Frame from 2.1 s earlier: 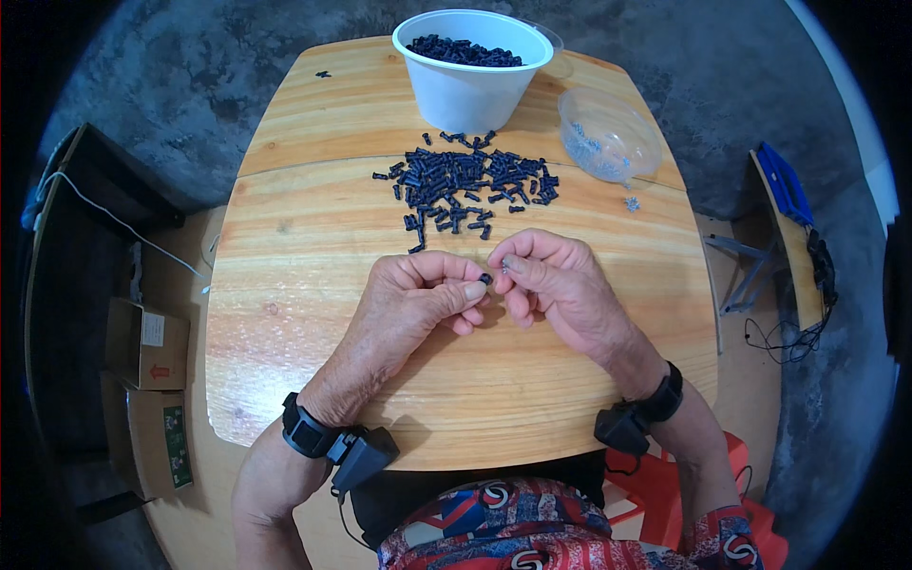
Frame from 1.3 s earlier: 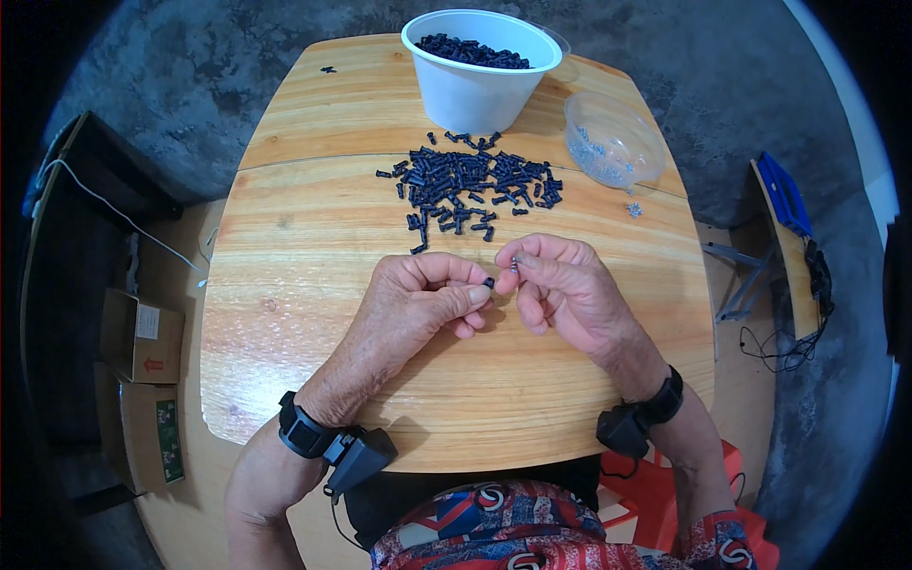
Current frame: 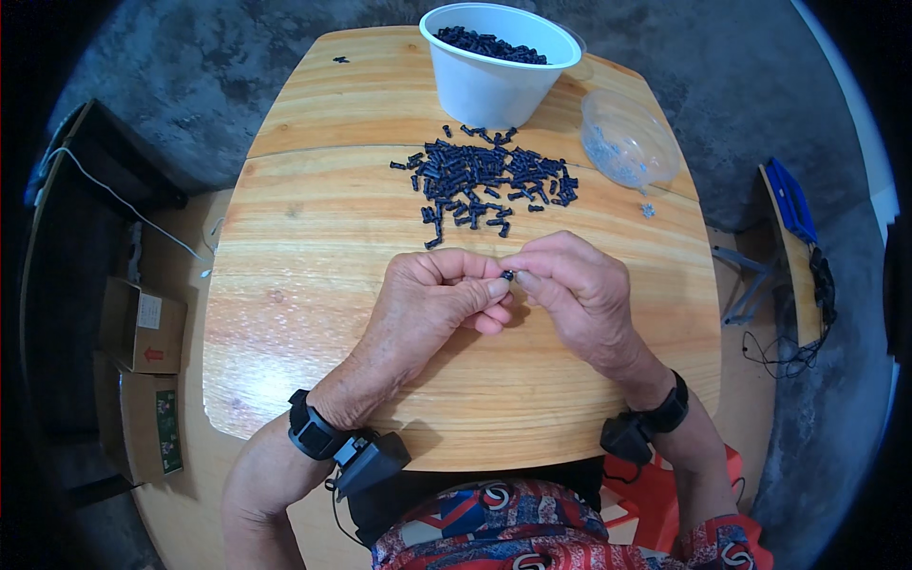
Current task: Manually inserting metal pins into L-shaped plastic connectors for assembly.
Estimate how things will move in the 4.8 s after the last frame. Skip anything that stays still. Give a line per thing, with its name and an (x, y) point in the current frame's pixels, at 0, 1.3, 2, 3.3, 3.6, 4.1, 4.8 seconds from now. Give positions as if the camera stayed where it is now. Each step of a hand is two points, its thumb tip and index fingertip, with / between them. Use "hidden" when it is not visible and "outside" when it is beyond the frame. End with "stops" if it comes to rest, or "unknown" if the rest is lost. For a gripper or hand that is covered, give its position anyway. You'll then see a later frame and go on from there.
right hand: (519, 279)/(513, 266) (528, 287)/(526, 275) (534, 225)/(543, 216) (521, 264)/(513, 261) (518, 265)/(514, 263) (516, 269)/(515, 264) (511, 282)/(513, 273)

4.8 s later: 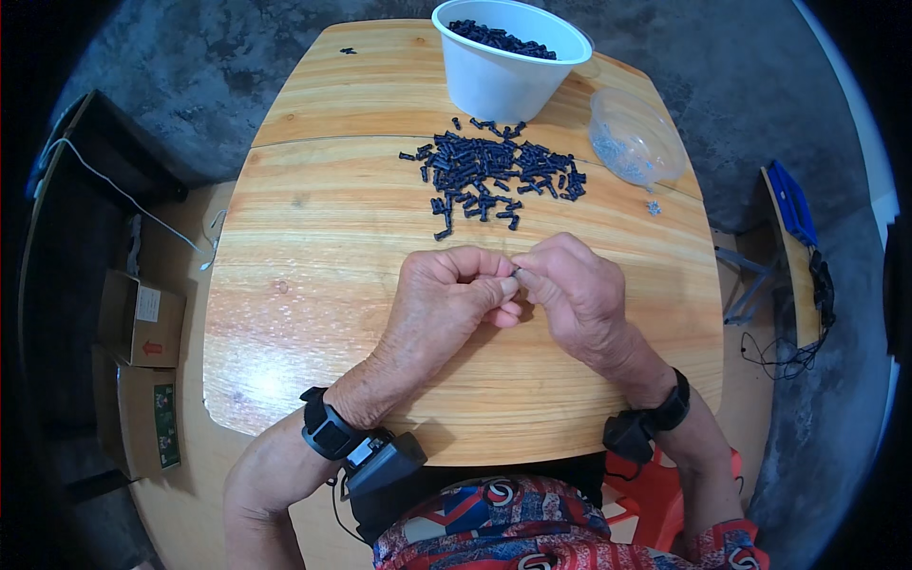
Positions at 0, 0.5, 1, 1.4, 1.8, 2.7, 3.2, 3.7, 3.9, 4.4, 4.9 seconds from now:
left hand: (510, 278)/(518, 277) (513, 272)/(522, 270) (511, 266)/(519, 267) (515, 273)/(522, 271) (516, 280)/(523, 277) (512, 269)/(519, 272) (512, 286)/(514, 288) (504, 303)/(504, 304) (501, 303)/(500, 304) (509, 297)/(505, 307) (518, 294)/(512, 305)
right hand: (520, 275)/(522, 266) (531, 264)/(523, 255) (526, 272)/(518, 249) (534, 259)/(531, 244) (530, 263)/(532, 262) (524, 291)/(538, 252) (511, 312)/(535, 290) (507, 319)/(528, 300) (507, 318)/(527, 304) (511, 306)/(536, 298) (512, 305)/(540, 293)

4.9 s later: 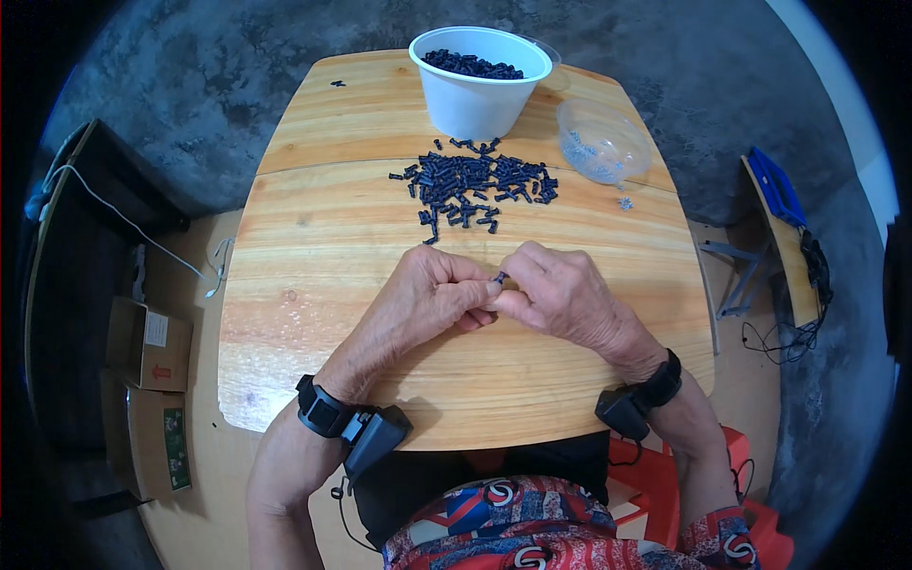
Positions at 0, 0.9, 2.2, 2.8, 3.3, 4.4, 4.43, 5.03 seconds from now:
left hand: (501, 288)/(498, 300) (486, 299)/(484, 316) (494, 293)/(496, 304) (489, 285)/(496, 297) (483, 267)/(494, 278) (381, 201)/(384, 185) (383, 201)/(386, 185) (414, 213)/(417, 184)
right hand: (498, 300)/(522, 287) (497, 320)/(511, 315) (499, 309)/(518, 304) (493, 310)/(513, 301) (509, 291)/(526, 276) (743, 263)/(743, 249) (741, 259)/(739, 246) (467, 191)/(448, 175)

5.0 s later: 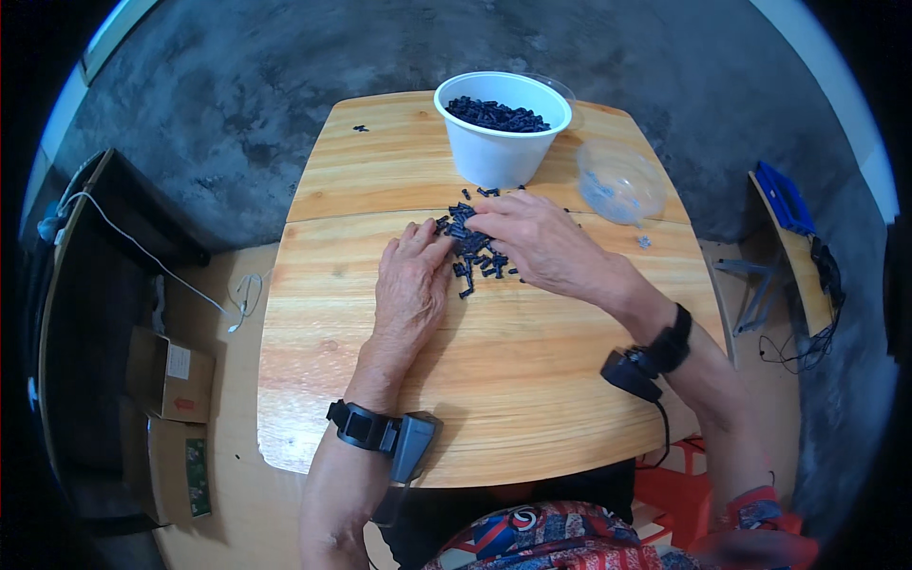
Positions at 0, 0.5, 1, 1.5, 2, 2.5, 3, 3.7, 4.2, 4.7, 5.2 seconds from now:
black plastic connector: hidden hidden hidden hidden (538, 321) (543, 329) (539, 336) (536, 342) (531, 339) (531, 338) hidden
left hand: (444, 263)/(446, 234) (427, 249)/(433, 238) (413, 252)/(418, 236) (433, 256)/(446, 238) (461, 267)/(470, 239) (462, 273)/(467, 261) (539, 344)/(538, 338) (531, 344)/(530, 342) (527, 343)/(527, 334) stops
right hand: (495, 242)/(477, 226) (508, 240)/(495, 229) (476, 239)/(481, 237) (491, 239)/(489, 237) (549, 321)/(551, 316) (551, 339)/(555, 326) (547, 344)/(546, 302) (548, 340)/(540, 318) (652, 243)/(653, 237) (657, 251)/(654, 244) (642, 249)/(642, 248)

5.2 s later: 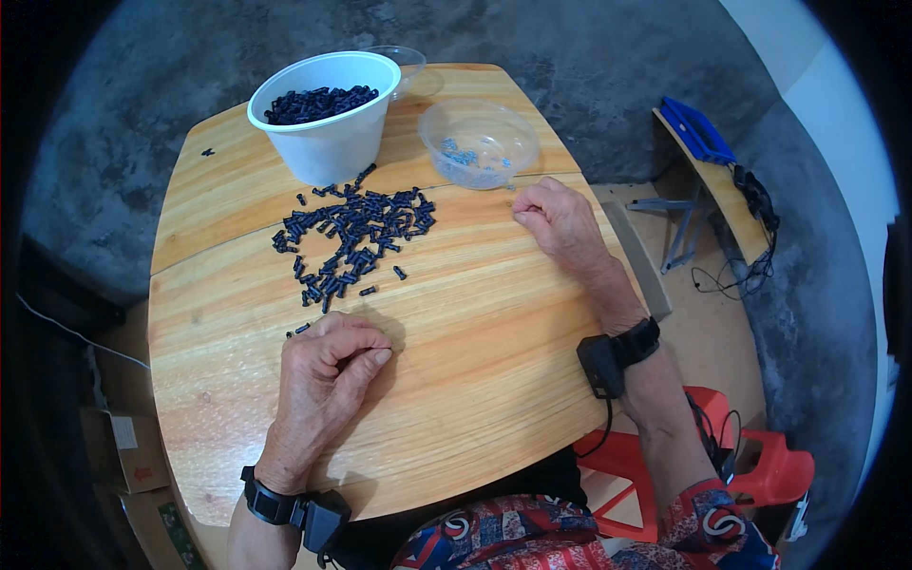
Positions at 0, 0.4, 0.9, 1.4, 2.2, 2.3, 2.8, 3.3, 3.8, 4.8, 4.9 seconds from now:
small clump of metal pins: (508, 217) (498, 229) (410, 328) (405, 333) (398, 339) (408, 317) hidden hidden hidden hidden hidden
pile of metal pins: (462, 155) (462, 155) (462, 155) (462, 155) (462, 155) (462, 155) (462, 155) (462, 155) (462, 160) (472, 165) (471, 176)
left hand: (387, 355)/(385, 345) (380, 352)/(378, 341) (400, 345)/(403, 339) (393, 335)/(402, 344) (392, 349)/(393, 351) (383, 348)/(383, 346) (386, 353)/(385, 342) stops
right hand: (523, 212)/(524, 211) (502, 227)/(504, 232) (411, 321)/(408, 327) (411, 333)/(401, 325) (416, 334)/(411, 327) (425, 320)/(419, 315) (537, 193)/(535, 185) (519, 207)/(527, 190) (525, 196)/(526, 181) (518, 212)/(512, 205) (519, 230)/(514, 222)

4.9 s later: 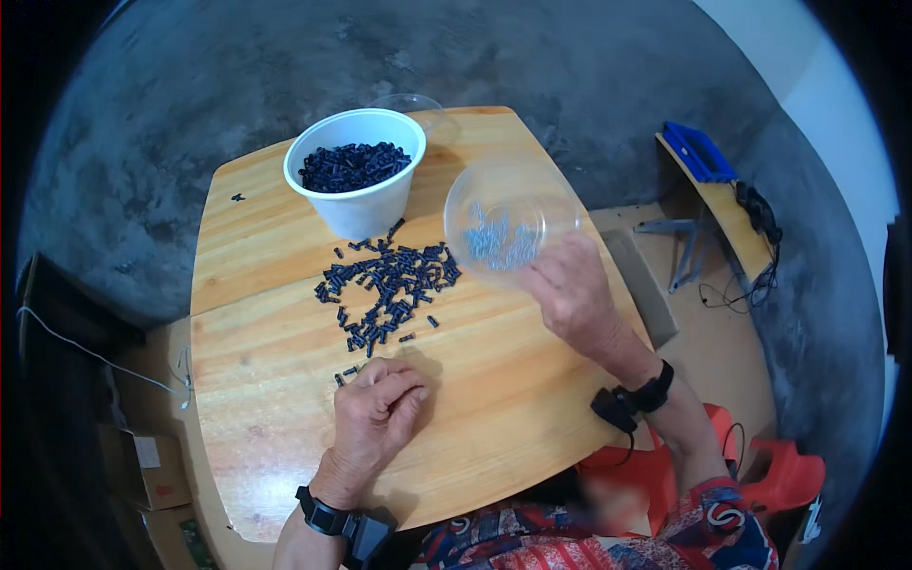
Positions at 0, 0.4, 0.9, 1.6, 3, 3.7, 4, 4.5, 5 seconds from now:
clear plastic bowl: (512, 219) (506, 286) (520, 282) (532, 272) (550, 236) (527, 168) (501, 168) (501, 177) (509, 183)
pile of metal pins: (499, 244) (496, 312) (510, 293) (525, 288) (528, 321) stops
left hand: (426, 391)/(424, 379) (456, 364)/(436, 320) (474, 311)/(457, 265) (489, 306)/(477, 262) (486, 314)/(486, 297) (506, 335)/(511, 320) (504, 336)/(510, 322) (510, 335)/(517, 313) (512, 338)/(518, 305)
right hand: (538, 280)/(533, 273) (528, 343)/(527, 332) (589, 332)/(613, 285) (551, 283)/(547, 265) (564, 260)/(561, 242) (564, 168)/(543, 187) (537, 159)/(525, 182) (537, 168)/(531, 188) (535, 310)/(523, 280)

